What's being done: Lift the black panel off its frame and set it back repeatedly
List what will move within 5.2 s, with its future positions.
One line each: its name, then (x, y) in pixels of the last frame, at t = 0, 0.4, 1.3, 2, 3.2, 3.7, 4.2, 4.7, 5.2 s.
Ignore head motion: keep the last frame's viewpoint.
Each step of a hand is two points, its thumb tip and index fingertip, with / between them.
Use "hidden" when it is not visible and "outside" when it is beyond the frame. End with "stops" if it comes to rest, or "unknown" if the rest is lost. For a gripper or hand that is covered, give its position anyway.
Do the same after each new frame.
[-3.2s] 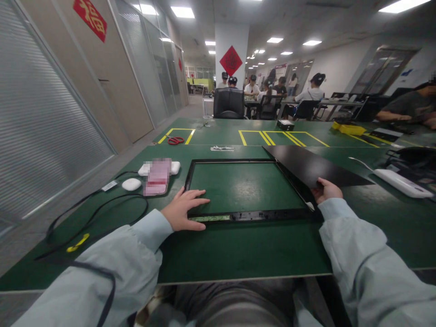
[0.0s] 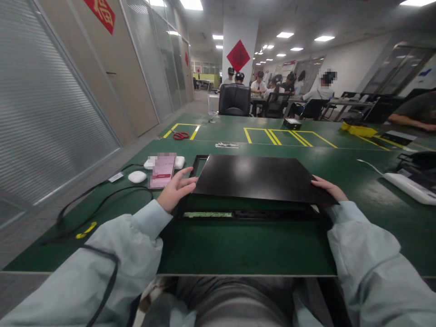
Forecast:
black flat panel: (258, 176) (253, 175) (247, 174) (246, 175) (246, 178) stops
left hand: (198, 184)/(194, 169) (185, 173)/(178, 170) (187, 175)/(173, 170) (188, 178)/(174, 173) (196, 187)/(184, 183) stops
right hand: (307, 184)/(305, 174) (309, 180)/(308, 171) (303, 178)/(305, 174) (304, 172)/(304, 175) (306, 180)/(313, 178) stops

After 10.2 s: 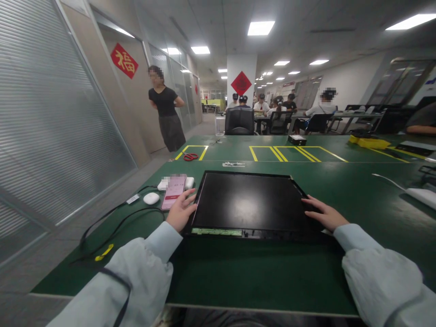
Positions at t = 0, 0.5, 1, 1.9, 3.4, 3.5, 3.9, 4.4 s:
black flat panel: (250, 201) (252, 200) (251, 200) (254, 198) (263, 191) (261, 190) (267, 192) (306, 179)
left hand: (202, 205)/(195, 191) (199, 201)/(193, 192) (201, 201)/(196, 191) (206, 205)/(206, 197) (202, 204)/(206, 191) (201, 203)/(205, 190) (200, 202)/(203, 196) (200, 215)/(209, 206)
right hand: (304, 211)/(299, 202) (304, 210)/(299, 202) (305, 210)/(299, 202) (306, 211)/(301, 203) (327, 195)/(315, 191) (319, 201)/(313, 194) (326, 199)/(324, 187) (336, 195)/(345, 184)

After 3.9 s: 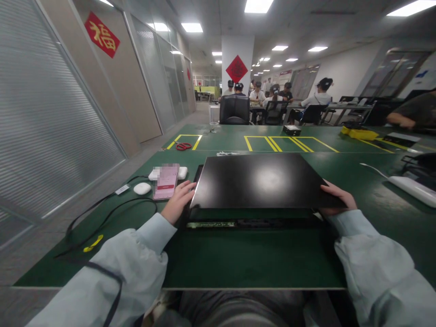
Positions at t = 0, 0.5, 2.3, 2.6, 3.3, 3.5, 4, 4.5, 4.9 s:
black flat panel: (261, 181) (299, 168) hidden (328, 173) (301, 171) (286, 172) (266, 177) (251, 180) (245, 180)
left hand: (194, 191)/(197, 186) (193, 205)/(203, 195) (196, 207)/(203, 203) (196, 207)/(203, 202) (198, 206)/(203, 202) (196, 202)/(200, 191) (195, 190)/(195, 185) (192, 189)/(192, 182) (192, 190)/(190, 182)
right hand: (317, 187)/(316, 175) (327, 183)/(336, 172) unknown

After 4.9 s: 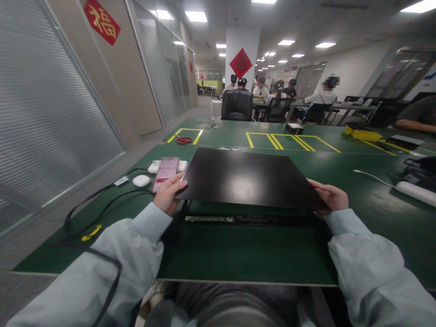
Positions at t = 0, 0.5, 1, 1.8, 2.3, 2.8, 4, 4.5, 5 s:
black flat panel: (245, 176) (240, 177) (241, 180) (244, 184) stops
left hand: (191, 184)/(189, 176) (187, 182)/(186, 174) (191, 184)/(187, 176) (198, 192)/(190, 182) (200, 193)/(195, 183) stops
right hand: (315, 185)/(304, 179) (311, 188)/(308, 177) (310, 188)/(308, 182) (310, 187)/(311, 184) (311, 187)/(315, 187) (305, 191)/(303, 192) unknown

